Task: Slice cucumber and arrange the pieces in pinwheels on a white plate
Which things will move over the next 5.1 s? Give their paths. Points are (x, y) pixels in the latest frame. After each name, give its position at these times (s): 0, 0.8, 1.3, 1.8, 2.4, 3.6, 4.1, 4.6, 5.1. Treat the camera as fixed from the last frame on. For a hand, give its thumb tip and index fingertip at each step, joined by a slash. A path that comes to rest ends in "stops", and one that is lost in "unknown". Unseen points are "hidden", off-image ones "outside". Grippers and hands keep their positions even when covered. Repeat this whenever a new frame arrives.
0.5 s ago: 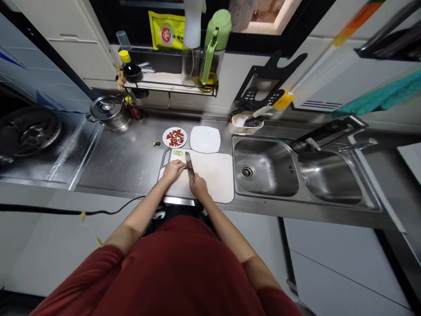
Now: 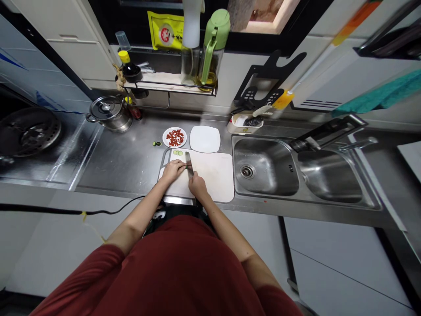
kitchen knife: (189, 168) (191, 177) (190, 175) (189, 173) (189, 174) (189, 175) (188, 172) (189, 178) (188, 170)
right hand: (193, 179)/(192, 176) (195, 189)/(194, 187) (194, 187)/(192, 185) (192, 185)/(191, 182) (193, 186)/(192, 184) (192, 186)/(191, 184) (191, 184)/(190, 181) (192, 190)/(192, 188) (190, 182)/(190, 180)

